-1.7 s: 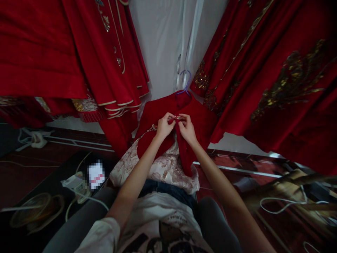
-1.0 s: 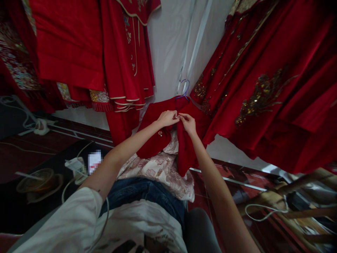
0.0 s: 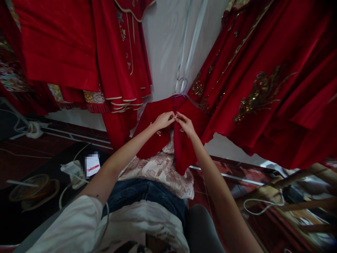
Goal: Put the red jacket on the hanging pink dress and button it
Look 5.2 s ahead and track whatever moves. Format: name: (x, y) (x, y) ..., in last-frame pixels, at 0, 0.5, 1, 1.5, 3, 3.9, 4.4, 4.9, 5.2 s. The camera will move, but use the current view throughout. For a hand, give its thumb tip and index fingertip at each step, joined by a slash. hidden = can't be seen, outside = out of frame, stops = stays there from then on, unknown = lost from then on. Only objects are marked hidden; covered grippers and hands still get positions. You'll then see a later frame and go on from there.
left hand: (174, 119)/(175, 118) (168, 133)/(165, 126) (171, 136)/(174, 132) (157, 126)/(156, 122) (156, 128)/(156, 123) (157, 136)/(157, 134) stops
right hand: (175, 120)/(176, 113) (185, 134)/(187, 129) (171, 126)/(168, 120) (163, 124)/(161, 123) (164, 125)/(162, 122) (161, 138)/(164, 136) (160, 132)/(159, 132) (161, 134)/(161, 133) (169, 137)/(169, 135)

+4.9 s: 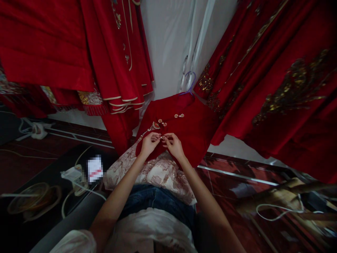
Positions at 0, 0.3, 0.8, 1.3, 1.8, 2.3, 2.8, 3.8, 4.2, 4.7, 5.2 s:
red jacket: (175, 128) (175, 129) (178, 128) (179, 129) (182, 129) (184, 131) (182, 132) (186, 106) (187, 110) (147, 136) (147, 136)
pink brocade dress: (160, 173) (160, 173) (160, 173) (160, 173) (160, 173) (160, 173) (160, 173) (166, 154) stops
left hand: (160, 139)/(160, 135) (161, 140)/(161, 136) (164, 139)/(163, 138) (164, 124)/(164, 122) (170, 123)/(171, 120) (182, 116)/(181, 116) (184, 116)/(183, 113) (168, 109)/(167, 108) (160, 109)/(160, 107) (160, 106)/(160, 104) (148, 107)/(147, 109)
right hand: (166, 139)/(166, 137) (176, 142)/(176, 139) (175, 143)/(173, 140) (176, 143)/(174, 141) (178, 142)/(176, 140) (181, 142)/(178, 140) (186, 128)/(186, 123) (214, 111)/(214, 109) (211, 116)/(214, 113) (214, 113)/(215, 114) (223, 119)/(222, 121)

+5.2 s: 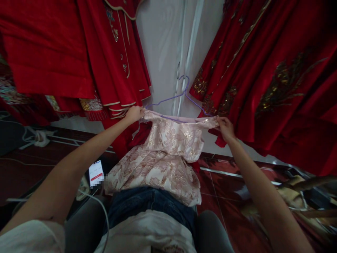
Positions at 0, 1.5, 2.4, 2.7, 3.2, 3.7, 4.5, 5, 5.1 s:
pink brocade dress: (163, 156) (169, 161) (167, 158) (165, 156) (164, 157) (164, 156) (166, 157) stops
left hand: (145, 111)/(144, 113) (181, 134)/(180, 133) (152, 110)/(153, 112) (145, 115)/(147, 116) (144, 115)/(145, 116) (145, 115)/(145, 115) (162, 105)/(161, 106) (148, 124)/(147, 119) unknown
right hand: (216, 119)/(216, 121) (225, 126)/(223, 124) (208, 108)/(209, 115) (208, 107)/(211, 115) (208, 108)/(211, 115) (208, 107)/(210, 115) (205, 107)/(205, 112) stops

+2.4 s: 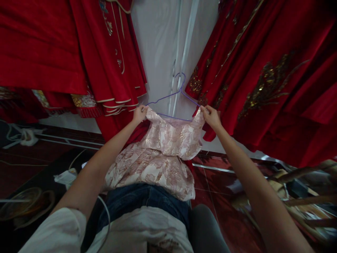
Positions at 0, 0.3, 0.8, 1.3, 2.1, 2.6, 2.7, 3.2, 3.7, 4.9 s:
red jacket: (140, 134) (140, 134) (140, 134) (140, 134) (140, 134) (140, 134) (140, 133) (142, 130) (144, 112) hidden
left hand: (148, 107)/(149, 110) (141, 113)/(142, 114) (140, 113)/(141, 114) (141, 113)/(141, 113) (158, 103)/(157, 104) (144, 122)/(143, 117) unknown

